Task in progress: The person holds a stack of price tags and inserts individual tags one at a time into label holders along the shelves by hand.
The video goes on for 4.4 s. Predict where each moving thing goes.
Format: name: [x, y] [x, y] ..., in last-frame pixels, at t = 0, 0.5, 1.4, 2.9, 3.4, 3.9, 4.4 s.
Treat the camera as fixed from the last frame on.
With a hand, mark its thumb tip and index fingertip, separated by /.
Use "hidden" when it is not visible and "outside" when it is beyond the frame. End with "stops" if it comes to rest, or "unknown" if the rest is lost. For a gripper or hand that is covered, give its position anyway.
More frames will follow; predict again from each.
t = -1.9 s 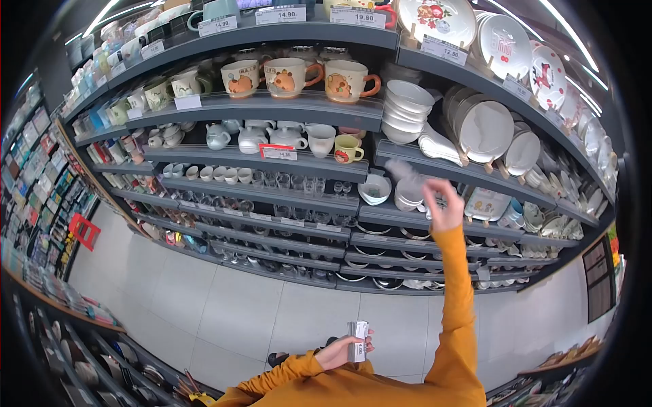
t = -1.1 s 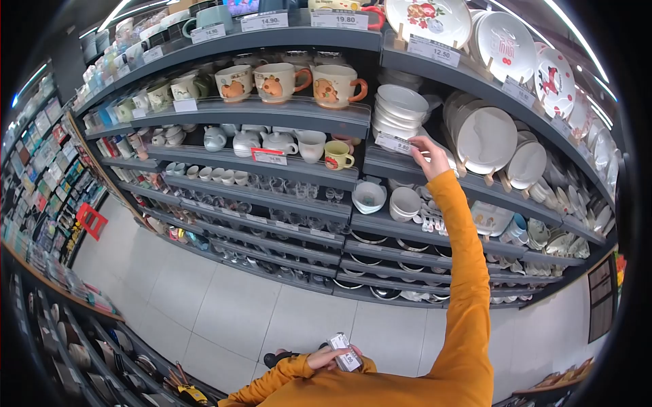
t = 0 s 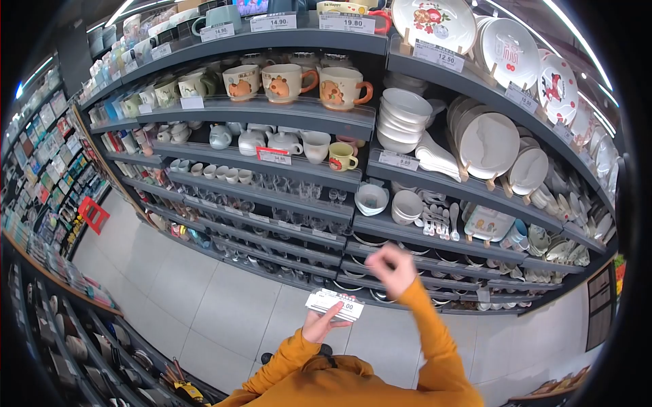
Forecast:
stack of price tags: [334, 305] [326, 313] [219, 349] [218, 365] [218, 365] [210, 359] [211, 345]
4.00 price tag: [338, 304] [339, 307] [236, 314] [201, 337] [199, 336] [231, 311] [293, 222]
left hand: [340, 305]/[343, 296] [337, 316]/[339, 306] [219, 353]/[229, 343] [218, 365]/[229, 360] [216, 366]/[228, 360] [209, 359]/[219, 354] [210, 346]/[220, 341]
right hand: [371, 263]/[373, 263] [350, 315]/[355, 313] [241, 325]/[245, 322] [212, 352]/[218, 340] [210, 355]/[215, 339] [241, 317]/[245, 314] [305, 226]/[308, 220]

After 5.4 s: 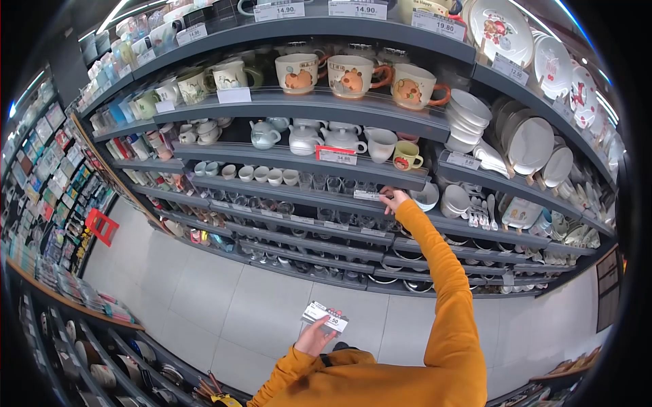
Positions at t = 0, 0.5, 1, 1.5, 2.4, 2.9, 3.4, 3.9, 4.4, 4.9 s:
stack of price tags: [325, 318] [319, 310] [327, 314] [340, 325] [284, 344] [326, 361] [338, 364] [348, 361] [348, 357] [339, 341]
21.50 price tag: hidden hidden [328, 312] [349, 321] [348, 296] [377, 307] [394, 310] [413, 308] [396, 292] [426, 111]
left hand: [326, 318]/[332, 311] [320, 311]/[326, 303] [330, 315]/[333, 309] [349, 329]/[350, 321] [287, 347]/[295, 341] [330, 363]/[337, 356] [341, 365]/[347, 358] [352, 363]/[357, 356] [352, 359]/[358, 352] [339, 343]/[349, 336]
right hand: [381, 197]/[382, 194] [381, 202]/[380, 197] [352, 297]/[354, 299] [360, 329]/[363, 329] [343, 320]/[345, 315] [385, 331]/[386, 318] [407, 333]/[406, 318] [425, 330]/[424, 315] [419, 306]/[413, 304] [447, 118]/[446, 110]

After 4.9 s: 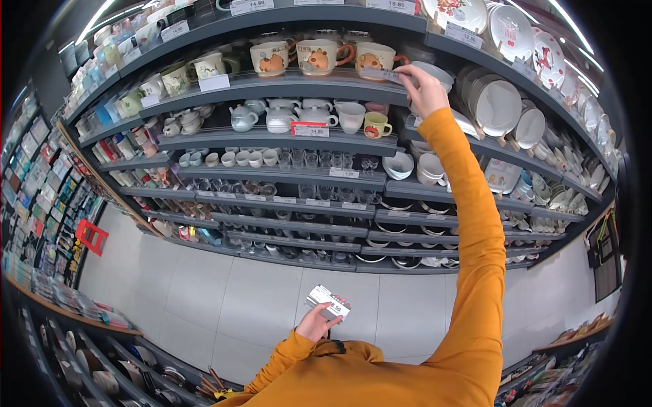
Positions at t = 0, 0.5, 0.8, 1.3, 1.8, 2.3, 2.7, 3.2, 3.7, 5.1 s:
stack of price tags: [328, 303] [315, 257] [316, 249] [322, 247] [323, 254] [326, 262] [343, 288] [354, 321] [345, 324] [341, 325]
21.50 price tag: [383, 75] [371, 72] [370, 65] [372, 67] [368, 78] stops
38.50 price tag: hidden hidden hidden hidden hidden [331, 263] [354, 287] [396, 263] [399, 244] [387, 241]
left hand: [328, 304]/[337, 299] [316, 258]/[326, 254] [316, 249]/[326, 246] [323, 247]/[332, 244] [322, 253]/[332, 249] [331, 263]/[334, 259] [351, 291]/[352, 285] [359, 324]/[363, 317] [347, 326]/[355, 319] [343, 326]/[350, 321]
right hand: [402, 78]/[400, 72] [385, 70]/[385, 69] [382, 67]/[379, 61] [383, 68]/[380, 65] [384, 74]/[377, 69] [352, 250]/[356, 257] [366, 297]/[369, 297] [411, 281]/[409, 280] [421, 269]/[419, 257] [405, 263]/[403, 249]

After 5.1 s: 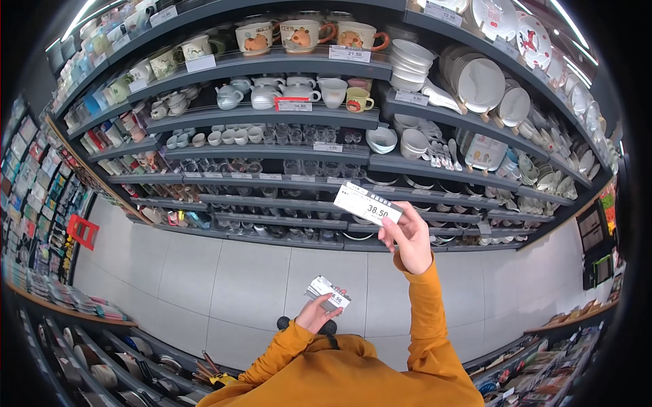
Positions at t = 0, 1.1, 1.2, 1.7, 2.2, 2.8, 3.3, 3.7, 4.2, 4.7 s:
stack of price tags: [328, 294] [241, 226] [238, 227] [228, 218] [232, 211] [232, 213] [232, 221] [239, 230] [263, 251] [285, 280]
38.50 price tag: [368, 205] [268, 147] [268, 134] [257, 98] [260, 98] [259, 106] stops
6.50 price tag: hidden hidden hidden hidden hidden hidden [237, 218] [246, 226] [278, 243] [308, 239]
left hand: [329, 295]/[337, 290] [241, 224]/[251, 224] [237, 223]/[247, 223] [226, 216]/[235, 215] [230, 207]/[240, 206] [231, 210]/[240, 209] [234, 220]/[240, 220] [241, 231]/[247, 230] [268, 251]/[274, 249] [286, 283]/[296, 278]
right hand: [385, 221]/[383, 208] [272, 147]/[275, 147] [270, 133]/[274, 131] [262, 95]/[264, 95] [265, 94]/[266, 94] [265, 100]/[264, 99] [245, 224]/[251, 228] [254, 232]/[258, 236] [286, 253]/[288, 256] [316, 251]/[318, 249]

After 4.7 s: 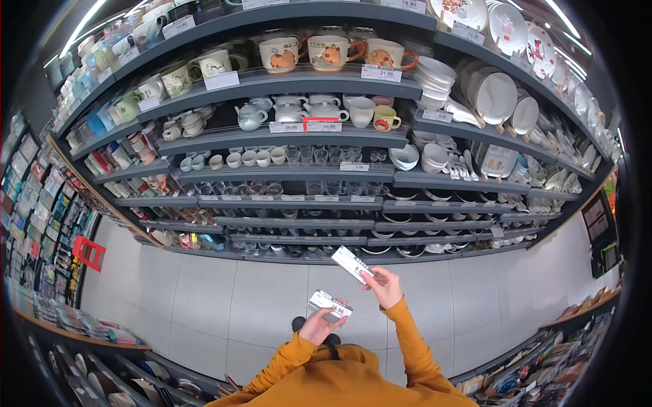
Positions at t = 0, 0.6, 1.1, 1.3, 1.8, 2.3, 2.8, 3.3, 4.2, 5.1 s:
stack of price tags: [329, 306] [326, 311] [323, 313] [321, 313] [319, 310] [292, 299] [244, 243] [232, 232] [228, 238] [260, 278]
6.50 price tag: [354, 265] [365, 219] [361, 212] [360, 211] [356, 218] [304, 221] [274, 192] [270, 163] stops
right hand: [363, 276]/[363, 273] [380, 233]/[380, 226] [378, 226]/[377, 222] [377, 225]/[375, 220] [368, 229]/[365, 220] [308, 223]/[304, 213] [276, 185]/[276, 184] [273, 159]/[274, 159] [278, 163]/[275, 159] [281, 281]/[286, 281]

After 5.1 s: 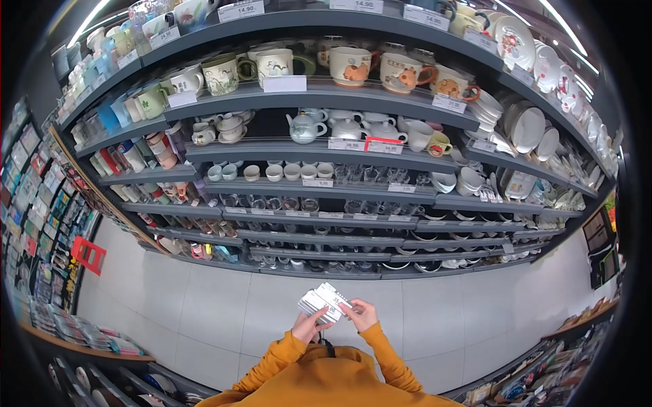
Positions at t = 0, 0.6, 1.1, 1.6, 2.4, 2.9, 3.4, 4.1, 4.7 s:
stack of price tags: [319, 305] [340, 357] [321, 368] [323, 369] [323, 360] [286, 316] [242, 279] [241, 281] [240, 286]
35.50 price tag: [334, 298] [388, 311] [372, 320] [370, 318] [350, 287] [278, 196] [250, 130] [256, 134] [257, 134]
left hand: [325, 309]/[327, 303] [346, 360]/[350, 353] [328, 370]/[331, 363] [329, 371]/[331, 364] [325, 363]/[334, 355] [287, 319]/[297, 311] [243, 280]/[253, 274] [241, 281]/[250, 276] [241, 288]/[249, 283]
right hand: [341, 308]/[344, 307] [398, 322]/[393, 319] [387, 329]/[380, 322] [384, 329]/[379, 321] [364, 296]/[363, 286] [293, 199]/[294, 192] [262, 129]/[261, 126] [269, 132]/[269, 128] [266, 133]/[270, 130]

